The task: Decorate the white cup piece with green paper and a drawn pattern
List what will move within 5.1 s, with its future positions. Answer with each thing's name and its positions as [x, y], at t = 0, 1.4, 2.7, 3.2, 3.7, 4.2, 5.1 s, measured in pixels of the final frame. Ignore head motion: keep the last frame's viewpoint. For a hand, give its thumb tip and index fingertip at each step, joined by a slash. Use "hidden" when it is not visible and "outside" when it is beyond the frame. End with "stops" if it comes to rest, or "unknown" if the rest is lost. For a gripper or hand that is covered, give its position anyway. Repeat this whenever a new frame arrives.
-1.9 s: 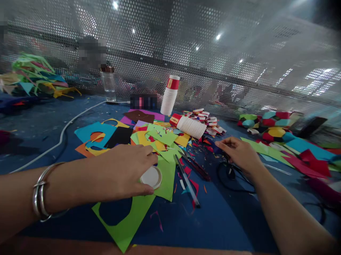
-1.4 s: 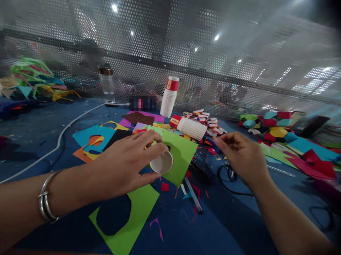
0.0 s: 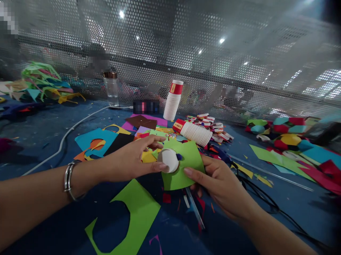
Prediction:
white cup piece with green paper attached: [176, 163] [161, 157] [167, 156] stops
small dark-handled scissors: hidden [200, 166] [186, 143] [183, 150] [185, 152] [185, 153] [184, 155]
left hand: [166, 168]/[168, 141] [165, 154]/[163, 144] [163, 157]/[159, 155] [163, 157]/[161, 155] [164, 160]/[163, 158] [163, 158]/[165, 153] [163, 157]/[170, 147]
right hand: [182, 173]/[182, 171] [206, 165]/[208, 170] [185, 144]/[182, 153] [183, 150]/[182, 159] [184, 151]/[182, 162] [184, 151]/[184, 164] [184, 157]/[185, 167]

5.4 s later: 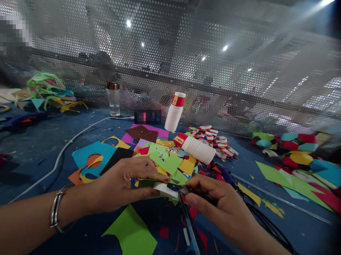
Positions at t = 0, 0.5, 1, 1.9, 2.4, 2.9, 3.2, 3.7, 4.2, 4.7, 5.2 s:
white cup piece with green paper attached: [165, 188] [166, 190] [166, 190] [167, 192] [167, 194] [166, 194] [164, 195] [164, 196] [164, 197] [163, 199] [162, 199]
left hand: [158, 191]/[171, 179] [157, 193]/[172, 182] [157, 195]/[173, 184] [159, 200]/[174, 185] [164, 197]/[161, 187] [164, 194]/[161, 190] [164, 195]/[163, 190] [165, 198]/[161, 192] [166, 196]/[160, 194] [166, 195]/[159, 193] [166, 199]/[155, 198]
right hand: [184, 194]/[184, 200] [184, 200]/[186, 207] [185, 200]/[189, 208] [185, 198]/[191, 208] [186, 192]/[191, 205] [187, 191]/[193, 203] [186, 192]/[192, 204] [185, 191]/[190, 204] [186, 191]/[193, 203] [186, 191]/[192, 205] [184, 194]/[188, 206]

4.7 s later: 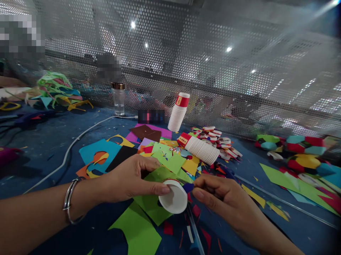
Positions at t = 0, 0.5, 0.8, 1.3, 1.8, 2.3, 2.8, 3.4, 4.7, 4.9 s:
white cup piece with green paper attached: [169, 196] [167, 195] [167, 198] [171, 187] [172, 186] [172, 181] [171, 181] [172, 185] stops
left hand: [172, 191]/[164, 190] [172, 195]/[161, 194] [173, 198]/[166, 196] [167, 198]/[163, 184] [167, 193]/[161, 183] [164, 184]/[165, 173] [165, 185]/[166, 173] [169, 189]/[168, 180] [169, 186]/[166, 152] [170, 184]/[167, 151]
right hand: [191, 188]/[197, 203] [189, 191]/[192, 204] [188, 192]/[192, 205] [191, 184]/[196, 197] [192, 182]/[198, 196] [194, 181]/[198, 194] [195, 183]/[198, 194] [192, 185]/[197, 197] stops

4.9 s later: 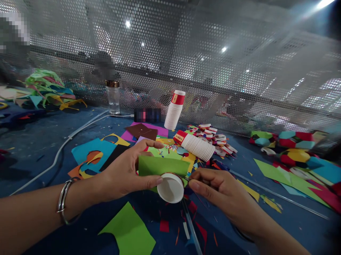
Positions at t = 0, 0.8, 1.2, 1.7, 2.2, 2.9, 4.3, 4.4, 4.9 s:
white cup piece with green paper attached: [168, 181] [167, 182] [167, 183] [165, 178] [165, 176] [168, 167] [172, 170] stops
small dark-handled scissors: [189, 178] [187, 180] [187, 180] [187, 178] [185, 177] [189, 172] stops
left hand: [165, 181]/[162, 148] [166, 181]/[163, 148] [166, 181]/[163, 147] [165, 175]/[161, 144] [166, 177]/[161, 145] [166, 179]/[170, 162] [167, 183]/[172, 165] [167, 182]/[171, 167] [165, 176]/[166, 170]
right hand: [188, 180]/[193, 194] [185, 182]/[190, 196] [185, 181]/[191, 197] [185, 179]/[190, 194] [176, 184]/[179, 182] [181, 176]/[181, 177] [189, 170]/[194, 189] stops

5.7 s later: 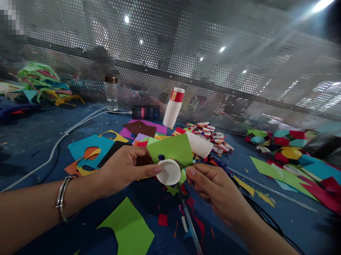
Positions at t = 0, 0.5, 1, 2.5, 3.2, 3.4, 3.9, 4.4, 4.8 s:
white cup piece with green paper attached: [169, 164] [169, 168] [168, 169] [170, 167] [167, 165] [164, 156] [169, 183] [168, 182] [169, 164]
left hand: [164, 170]/[162, 168] [164, 171]/[161, 161] [163, 171]/[157, 141] [162, 167]/[156, 138] [157, 167]/[156, 147] [155, 160]/[150, 141] [162, 181]/[161, 175] [160, 178]/[162, 175] [162, 166]/[159, 151]
right hand: [185, 166]/[193, 186] [184, 169]/[193, 188] [183, 170]/[192, 189] [185, 168]/[192, 187] [184, 170]/[193, 185] [184, 171]/[193, 187] [180, 174]/[183, 178] [177, 180]/[181, 181] [182, 172]/[181, 179]

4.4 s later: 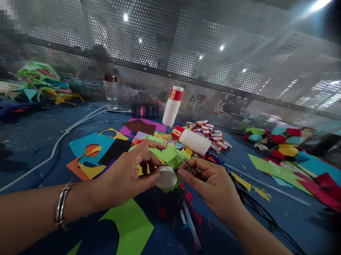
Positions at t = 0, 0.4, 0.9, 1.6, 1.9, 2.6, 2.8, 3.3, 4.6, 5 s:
white cup piece with green paper attached: [167, 176] [168, 159] [168, 153] [171, 160] [171, 161] [169, 164] [169, 164] [169, 166] [168, 169] [168, 170]
left hand: [160, 173]/[161, 170] [162, 161]/[158, 147] [159, 158]/[153, 142] [160, 164]/[157, 147] [162, 166]/[159, 147] [159, 165]/[162, 159] [159, 165]/[162, 160] [160, 166]/[161, 163] stops
right hand: [175, 174]/[180, 175] [180, 167]/[179, 173] [185, 160]/[180, 177] [185, 163]/[182, 182] [185, 163]/[184, 184] [181, 166]/[183, 185] [181, 166]/[183, 185] [181, 165]/[187, 185] [182, 167]/[186, 186] [182, 169]/[190, 188]

